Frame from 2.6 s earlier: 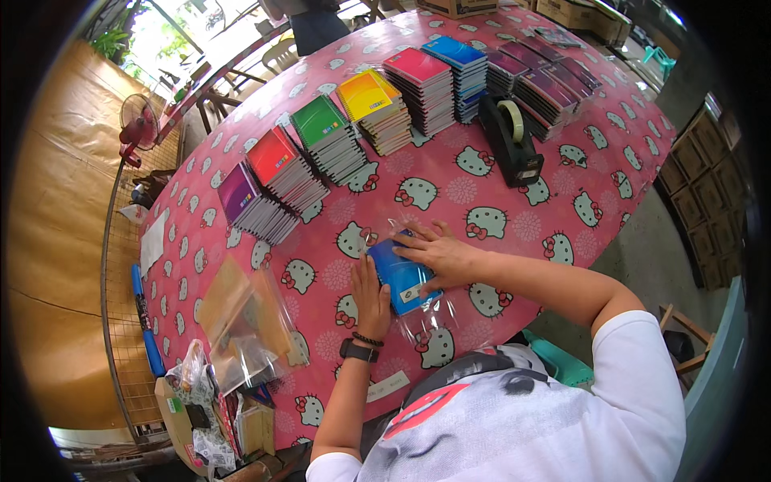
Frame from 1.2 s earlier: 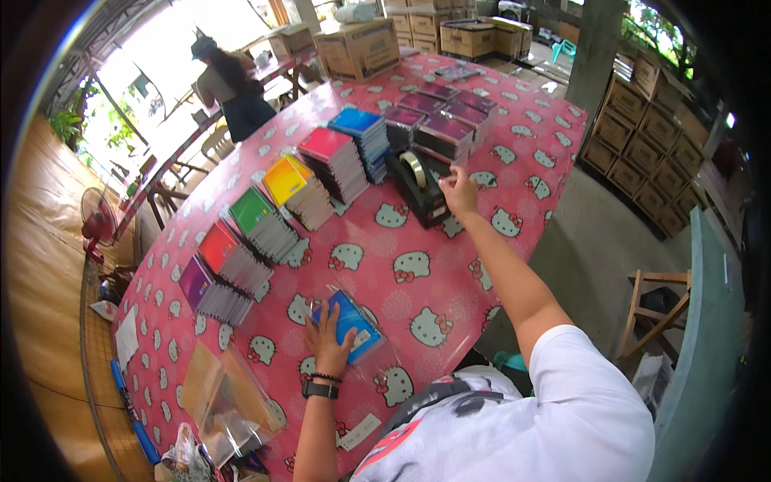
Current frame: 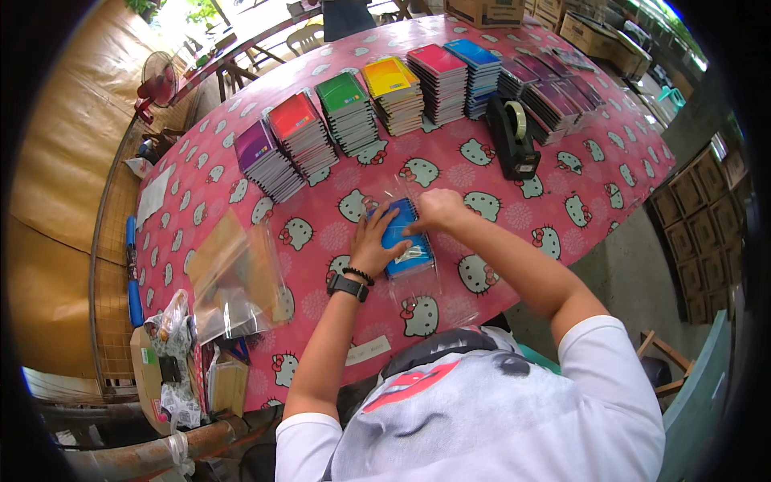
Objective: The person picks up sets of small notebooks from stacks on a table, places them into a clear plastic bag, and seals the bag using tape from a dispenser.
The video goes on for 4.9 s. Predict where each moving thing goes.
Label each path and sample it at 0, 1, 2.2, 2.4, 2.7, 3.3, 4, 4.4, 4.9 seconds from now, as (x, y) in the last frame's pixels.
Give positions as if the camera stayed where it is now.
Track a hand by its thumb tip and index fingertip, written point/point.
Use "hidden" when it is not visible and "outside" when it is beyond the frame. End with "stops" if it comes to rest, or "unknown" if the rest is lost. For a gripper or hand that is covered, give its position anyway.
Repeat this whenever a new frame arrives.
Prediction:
plastic-wrapped bundle of small notebooks: (405, 241) (403, 258) (403, 256) (406, 259) (400, 259) (407, 259) stops
left hand: (410, 246)/(396, 209) (420, 286)/(390, 250) (395, 308)/(404, 261) (389, 311)/(366, 266) (395, 318)/(377, 275) (391, 310)/(406, 264) (400, 308)/(411, 263) (405, 312)/(415, 264) (401, 296)/(399, 259)
right hand: (411, 235)/(432, 214) (420, 285)/(413, 230) (427, 258)/(397, 211) (452, 266)/(428, 230) (451, 290)/(415, 277) (436, 199)/(426, 199) (529, 163)/(530, 169) (425, 202)/(434, 208) (443, 269)/(440, 246)

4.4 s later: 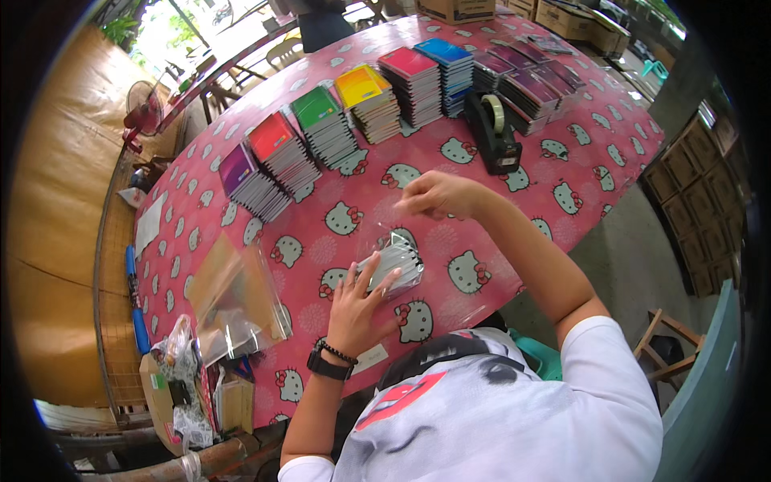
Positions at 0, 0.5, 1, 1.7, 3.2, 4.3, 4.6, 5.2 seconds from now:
plastic-wrapped bundle of small notebooks: (392, 268) (391, 270) (390, 270) (386, 269) (388, 265) (403, 246) (389, 268) (387, 269)
left hand: (396, 320)/(399, 272) (390, 305)/(383, 269) (399, 289)/(371, 255) (385, 278)/(372, 259) (421, 298)/(403, 259) (402, 291)/(341, 242) (400, 289)/(339, 244) (366, 306)/(363, 281)
right hand: (401, 209)/(412, 214) (427, 274)/(422, 252) (391, 252)/(387, 246) (398, 296)/(398, 270) (495, 167)/(494, 168) (449, 250)/(437, 227) (408, 280)/(389, 236) (454, 263)/(420, 259)

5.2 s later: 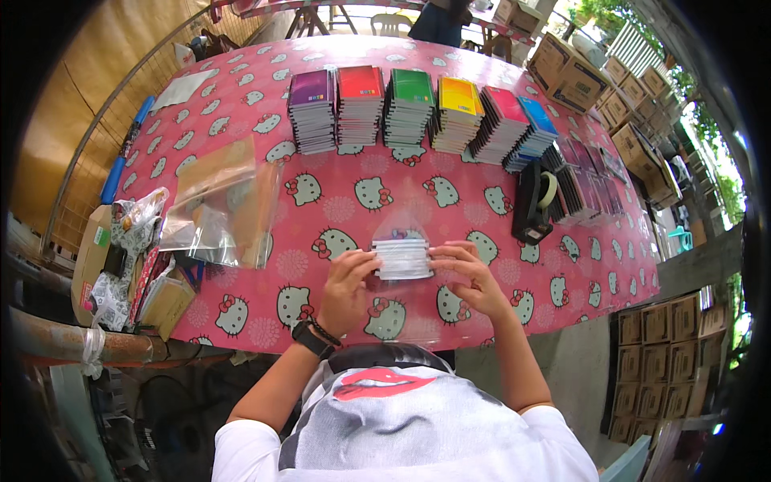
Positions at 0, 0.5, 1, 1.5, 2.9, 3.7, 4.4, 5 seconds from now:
left hand: (360, 281)/(374, 257) (386, 286)/(401, 264) (355, 299)/(383, 266) (364, 299)/(402, 264) (373, 309)/(407, 268) (401, 276)/(396, 266) (382, 249)/(378, 238) (406, 250)/(412, 238)
right hand: (456, 288)/(433, 267) (442, 299)/(411, 270) (437, 310)/(400, 287) (429, 289)/(408, 256) (395, 258)/(415, 251) (439, 232)/(439, 226) (405, 253)/(405, 235) (406, 218)/(408, 212)

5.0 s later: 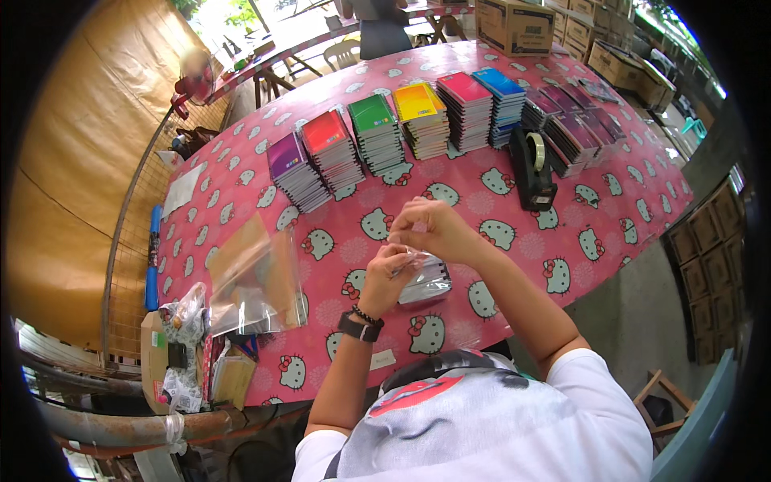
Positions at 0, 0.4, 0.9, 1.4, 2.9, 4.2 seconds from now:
plastic-wrapped bundle of small notebooks: (423, 280) (425, 285) (420, 283) (424, 287) (427, 286) (451, 263)
left hand: (420, 267)/(423, 254) (419, 272)/(418, 262) (413, 273)/(412, 257) (414, 292)/(414, 287) (439, 324)/(435, 288) (436, 250)/(418, 236)
right hand: (404, 241)/(405, 235) (394, 249)/(398, 242) (422, 269)/(417, 257) (424, 308)/(424, 285) (509, 218)/(511, 221) (448, 302)/(464, 251)

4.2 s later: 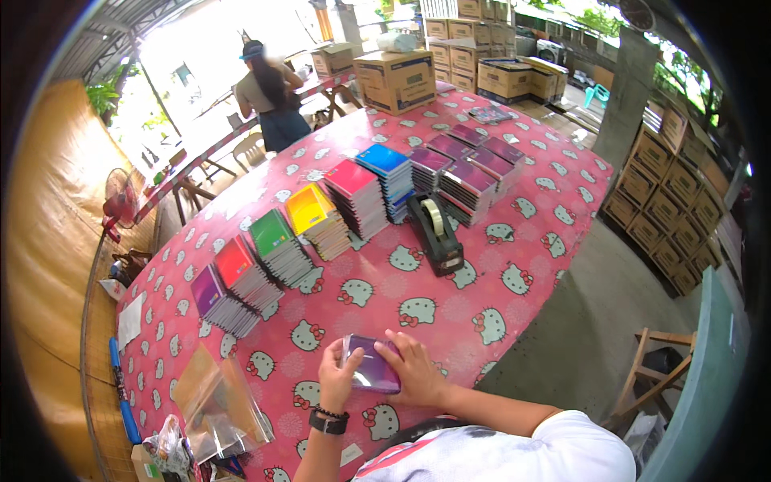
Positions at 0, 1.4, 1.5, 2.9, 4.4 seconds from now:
plastic-wrapped bundle of small notebooks: (371, 364) (526, 191) stops
clear plastic wrapping sheet: hidden hidden hidden (257, 403) (336, 373)
left hand: (359, 351)/(341, 340) (377, 377)/(370, 370) (377, 377)/(370, 370) (278, 426)/(279, 430) (320, 407)/(309, 405)
right hand: (387, 391)/(382, 346) (469, 238)/(467, 223) (449, 255)/(446, 241) (299, 428)/(298, 421) (376, 382)/(365, 366)

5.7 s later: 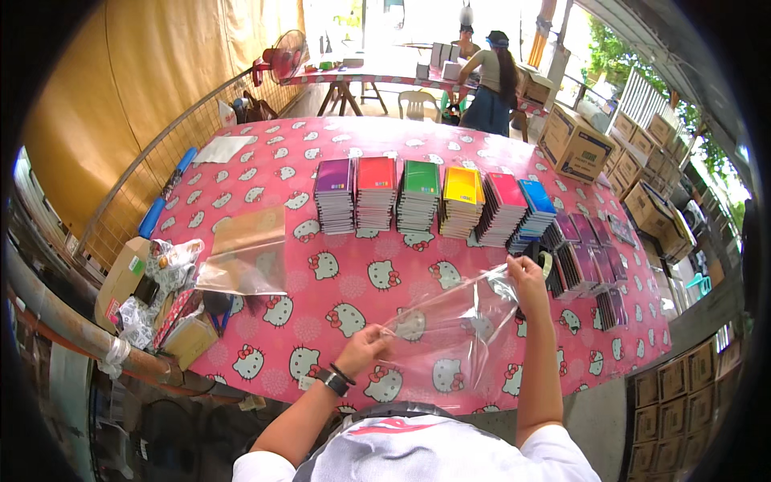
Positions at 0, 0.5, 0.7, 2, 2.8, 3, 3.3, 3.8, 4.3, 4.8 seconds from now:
clear plastic wrapping sheet: (448, 337) (387, 314) stops
purple spiral notebooks: (334, 176) (334, 176) (334, 176) (328, 173) (382, 331) (377, 331) (362, 315) (360, 308) (358, 313) (361, 304)
red spiral notebooks: (376, 174) (376, 174) (376, 174) (376, 174) (369, 172) (364, 167) (382, 318) (384, 328) (382, 329) (397, 347)
green spiral notebooks: (420, 177) (420, 177) (420, 177) (420, 177) (420, 177) (420, 177) (420, 177) (416, 178) (381, 264) (382, 324)
left hand: (391, 343)/(395, 335) (333, 321)/(324, 302) (368, 328)/(361, 300) (326, 290)/(307, 263) (378, 325)/(375, 314) (377, 324)/(375, 312) (365, 307)/(372, 309) (374, 324)/(371, 313) (356, 303)/(368, 314) (371, 327)/(367, 312)
right hand: (508, 257)/(508, 265) (418, 326)/(422, 302) (423, 319)/(429, 295) (338, 187)/(340, 187) (375, 182)/(392, 173) (377, 182)/(384, 172) (405, 322)/(396, 318) (419, 180)/(434, 176) (410, 278)/(406, 268) (468, 188)/(484, 189)

